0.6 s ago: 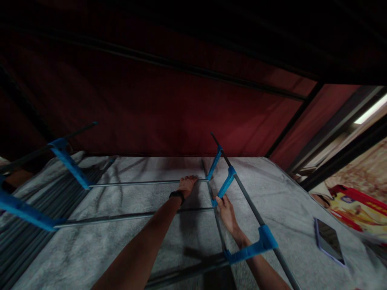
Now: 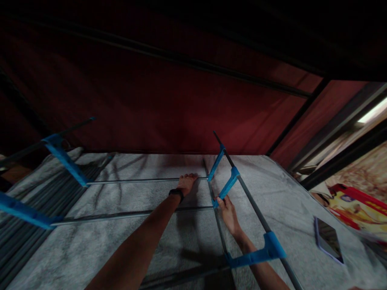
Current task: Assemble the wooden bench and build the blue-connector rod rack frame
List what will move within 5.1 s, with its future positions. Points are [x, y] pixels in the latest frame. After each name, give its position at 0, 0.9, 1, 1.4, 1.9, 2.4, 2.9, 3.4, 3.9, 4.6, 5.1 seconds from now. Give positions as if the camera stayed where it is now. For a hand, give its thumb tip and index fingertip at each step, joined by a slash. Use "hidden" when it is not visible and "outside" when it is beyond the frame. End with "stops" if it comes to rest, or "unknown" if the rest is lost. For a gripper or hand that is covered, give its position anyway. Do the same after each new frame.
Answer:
side frame with blue connectors: [230, 184] [226, 186] [227, 185] [227, 186] [229, 186] [228, 186] [230, 188] [228, 189] stops
left hand: [191, 181]/[198, 177] [198, 187]/[203, 182] [202, 203]/[203, 199] [196, 212]/[202, 209] [196, 210]/[203, 207] [197, 212]/[202, 210] [197, 212]/[202, 211] [200, 213]/[203, 212] [189, 185]/[195, 183] [191, 184]/[196, 184] [192, 186]/[197, 184]
right hand: [218, 199]/[216, 197] [216, 202]/[214, 198] [215, 202]/[214, 200] [214, 201]/[212, 202] [215, 203]/[211, 203] [214, 201]/[211, 201] [214, 202]/[211, 203] [213, 203]/[211, 204] stops

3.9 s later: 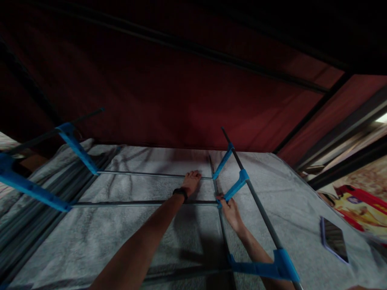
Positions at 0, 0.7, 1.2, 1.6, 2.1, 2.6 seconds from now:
side frame with blue connectors: [236, 187] [236, 188] [236, 188] [237, 187] [242, 184] [247, 181]
side frame with blue connectors: [35, 190] [35, 190] [35, 190] [35, 190] outside outside
grey metal rod: [155, 175] [155, 174] [155, 174] [169, 178] stops
left hand: [197, 180]/[201, 178] [198, 179]/[203, 179] [200, 181]/[204, 179] [157, 170]/[158, 157] unknown

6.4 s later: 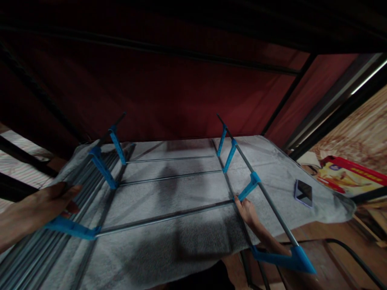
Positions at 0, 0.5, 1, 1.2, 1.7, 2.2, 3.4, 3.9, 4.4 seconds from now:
side frame with blue connectors: [249, 188] [250, 187] [249, 186] [250, 187] [252, 186] [250, 189] [229, 155] stops
right hand: [236, 199]/[236, 205] [235, 200]/[235, 200] stops

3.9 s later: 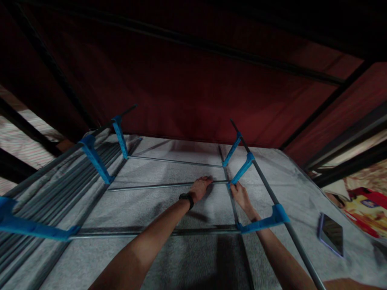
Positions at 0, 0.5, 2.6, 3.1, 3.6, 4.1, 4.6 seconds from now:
side frame with blue connectors: [36, 228] [36, 228] [17, 229] [21, 230] [22, 233] [22, 235] [11, 246]
grey metal rod: [169, 185] [167, 188] [173, 188] [173, 188] [180, 185] stops
left hand: [204, 187]/[213, 183] [203, 190]/[212, 186] [102, 196]/[100, 187] [102, 191]/[105, 190] unknown

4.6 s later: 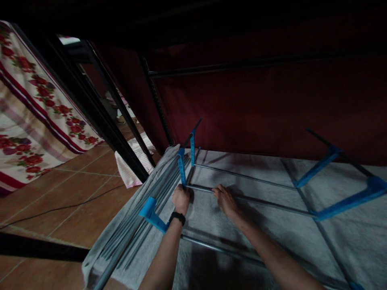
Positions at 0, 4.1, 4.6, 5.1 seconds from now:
side frame with blue connectors: [352, 201] [358, 199] stops
side frame with blue connectors: [155, 219] hidden hidden [189, 173]
grey metal rod: [248, 199] [239, 197] [239, 197] [236, 196]
right hand: [216, 195]/[211, 192] [328, 223]/[320, 216] [330, 228]/[321, 218] [330, 226]/[323, 217]

